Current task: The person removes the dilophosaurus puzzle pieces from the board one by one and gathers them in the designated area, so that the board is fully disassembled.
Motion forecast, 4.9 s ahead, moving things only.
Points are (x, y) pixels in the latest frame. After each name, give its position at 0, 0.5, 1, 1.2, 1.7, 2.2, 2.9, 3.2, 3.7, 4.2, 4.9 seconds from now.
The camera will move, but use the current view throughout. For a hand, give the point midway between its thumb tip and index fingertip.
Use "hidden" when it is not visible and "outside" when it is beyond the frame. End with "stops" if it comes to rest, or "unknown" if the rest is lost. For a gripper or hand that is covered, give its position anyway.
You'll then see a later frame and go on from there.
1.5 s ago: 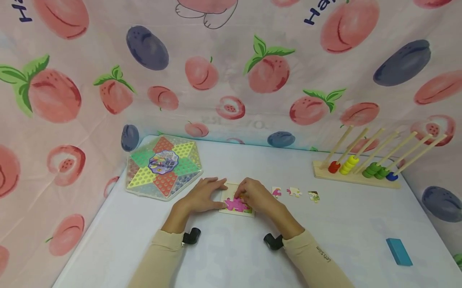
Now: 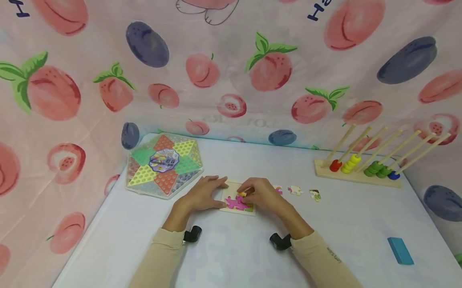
pink and yellow puzzle piece: (242, 195) (247, 188) (258, 183) (269, 183) (297, 195) (296, 207) stops
right hand: (241, 196) (246, 187) (257, 182) (268, 182) (296, 194) (297, 207) (295, 208) (296, 209) (295, 210) (285, 198) (254, 199)

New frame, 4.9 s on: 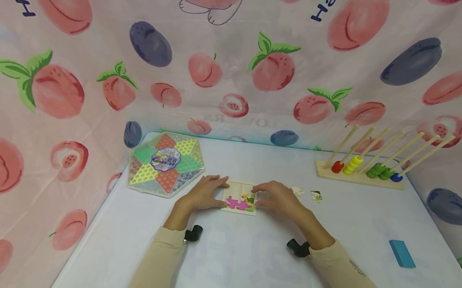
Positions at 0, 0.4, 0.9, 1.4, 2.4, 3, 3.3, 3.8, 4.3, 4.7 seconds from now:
yellow, orange and green puzzle piece: (248, 198) (248, 198) (249, 198) (250, 198) (250, 198) (251, 197) (252, 194) (275, 180) (304, 184) (316, 195)
right hand: (255, 199) (249, 203) (248, 200) (247, 202) (246, 203) (246, 202) (247, 197) (269, 182) (303, 185) (315, 195)

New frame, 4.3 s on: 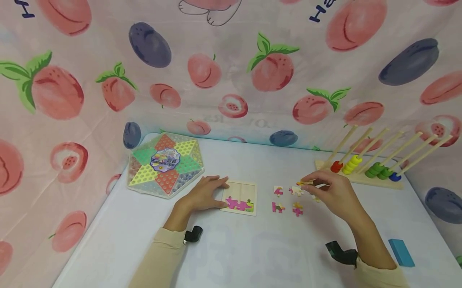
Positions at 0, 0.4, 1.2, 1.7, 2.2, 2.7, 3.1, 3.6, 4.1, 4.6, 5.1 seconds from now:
yellow, orange and green puzzle piece: (303, 184) (316, 195) (316, 210) stops
right hand: (302, 185) (315, 195) (319, 210) (319, 211) (320, 211) (319, 209) (313, 202) (283, 188) (249, 195) (238, 203) (234, 204)

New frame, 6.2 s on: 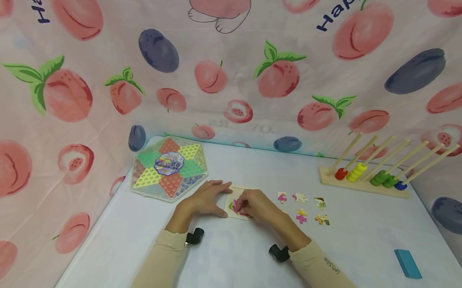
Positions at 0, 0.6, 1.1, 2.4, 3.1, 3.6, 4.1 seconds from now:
pink and green corner puzzle piece: (235, 206) (242, 200) (263, 199) (282, 235) stops
right hand: (239, 210) (245, 206) (264, 203) (282, 235) (282, 237) (282, 236) (267, 218)

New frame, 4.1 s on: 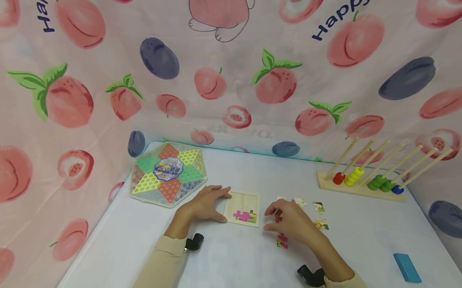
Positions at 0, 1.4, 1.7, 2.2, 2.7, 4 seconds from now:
right hand: (266, 222) (245, 215) stops

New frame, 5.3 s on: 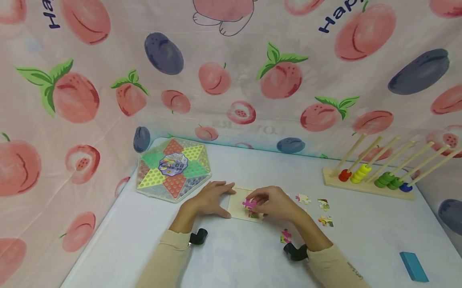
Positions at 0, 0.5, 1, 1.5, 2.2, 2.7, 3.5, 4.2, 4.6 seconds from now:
mostly pink puzzle piece: (250, 205) (279, 193) (306, 209) (309, 230) (307, 238) stops
right hand: (250, 205) (276, 193) (302, 207) (311, 231) (309, 238) (309, 238) (301, 216) (271, 199) (256, 208)

